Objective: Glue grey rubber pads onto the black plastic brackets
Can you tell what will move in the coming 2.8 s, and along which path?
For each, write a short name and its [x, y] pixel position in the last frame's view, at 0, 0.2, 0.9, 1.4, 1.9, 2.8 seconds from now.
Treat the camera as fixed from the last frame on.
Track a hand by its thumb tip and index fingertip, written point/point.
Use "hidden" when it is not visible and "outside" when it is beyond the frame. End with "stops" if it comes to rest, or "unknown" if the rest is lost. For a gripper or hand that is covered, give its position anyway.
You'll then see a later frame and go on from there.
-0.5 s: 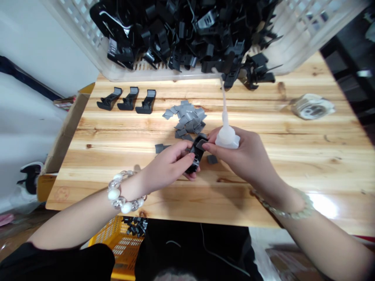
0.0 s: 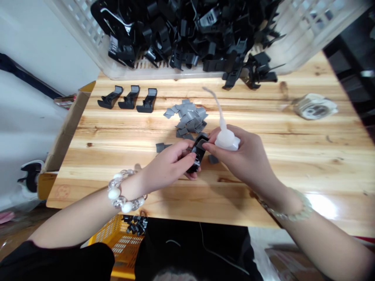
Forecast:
white glue bottle with long nozzle: [227, 140] [226, 141] [227, 139] [229, 132] stops
right hand: [205, 144]/[211, 143] [204, 144]/[210, 144] [203, 143]/[212, 140] [202, 144]/[214, 139] [203, 146]/[217, 139] [202, 143]/[215, 137]

